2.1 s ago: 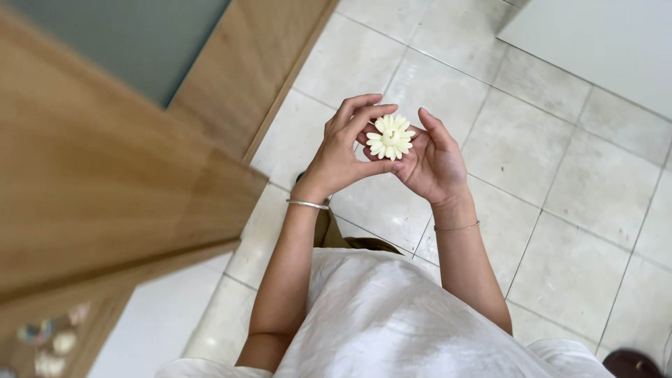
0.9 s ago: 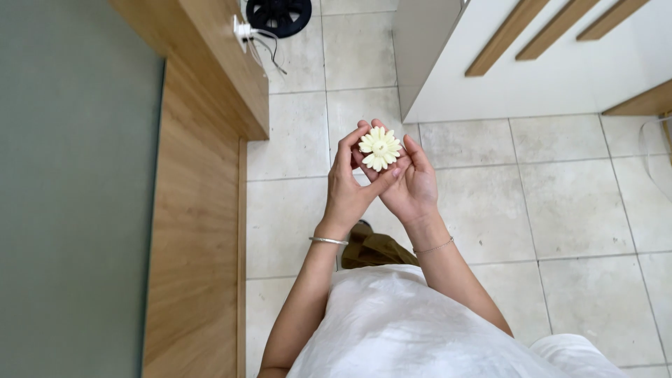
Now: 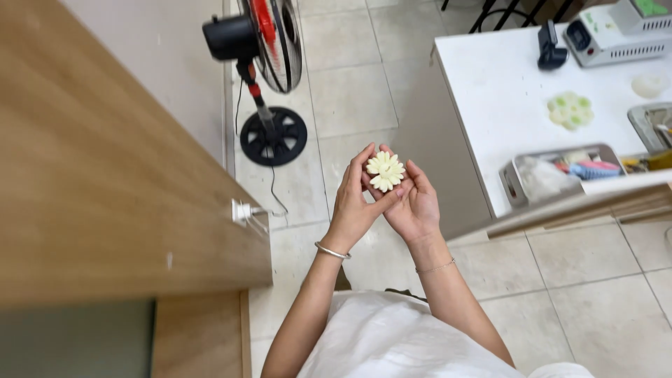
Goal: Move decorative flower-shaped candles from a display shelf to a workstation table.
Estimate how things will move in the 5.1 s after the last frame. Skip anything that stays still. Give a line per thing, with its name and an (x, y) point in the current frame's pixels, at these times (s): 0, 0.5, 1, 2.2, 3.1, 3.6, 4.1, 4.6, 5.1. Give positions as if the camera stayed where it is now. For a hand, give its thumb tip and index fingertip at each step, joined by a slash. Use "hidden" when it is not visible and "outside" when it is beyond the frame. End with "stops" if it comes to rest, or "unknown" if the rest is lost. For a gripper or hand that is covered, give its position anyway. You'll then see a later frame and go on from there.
cream daisy-shaped candle: (384, 171) outside outside outside outside outside outside outside outside
left hand: (401, 191)/(371, 143) (377, 50)/(354, 16) outside outside outside outside outside outside outside
right hand: (408, 163)/(383, 146) (385, 40)/(364, 30) outside outside outside outside outside outside outside

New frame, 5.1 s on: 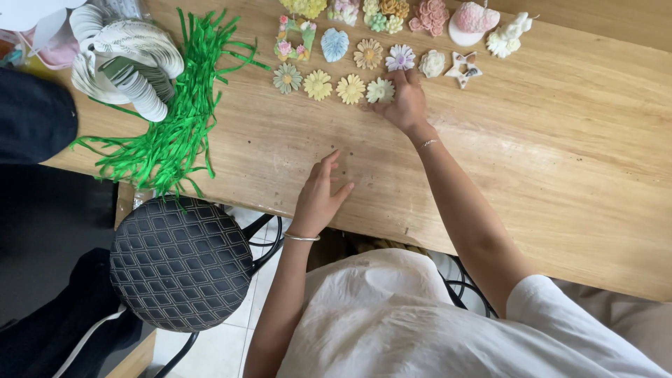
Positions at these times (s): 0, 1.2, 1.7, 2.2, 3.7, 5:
cream daisy-shaped candle: (379, 91) (286, 295) hidden hidden hidden hidden
left hand: (352, 186)/(337, 149) (181, 365)/(163, 353) outside outside outside outside
right hand: (373, 106)/(387, 77) (191, 263)/(178, 258) outside outside outside outside

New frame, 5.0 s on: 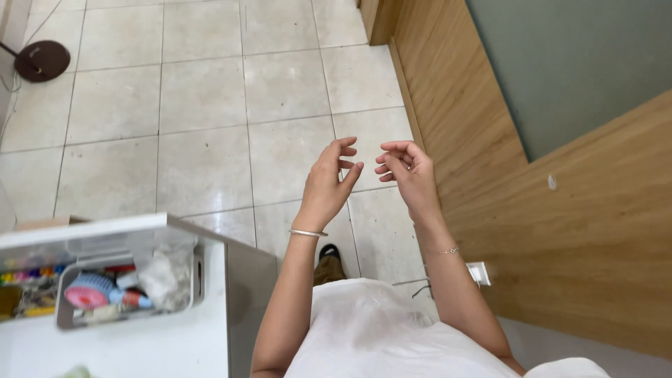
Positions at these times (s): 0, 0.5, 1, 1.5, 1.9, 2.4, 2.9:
left hand: (361, 166)/(352, 141) (336, 38)/(329, 21) outside outside outside outside outside
right hand: (388, 155)/(383, 147) (363, 38)/(360, 35) outside outside outside outside outside

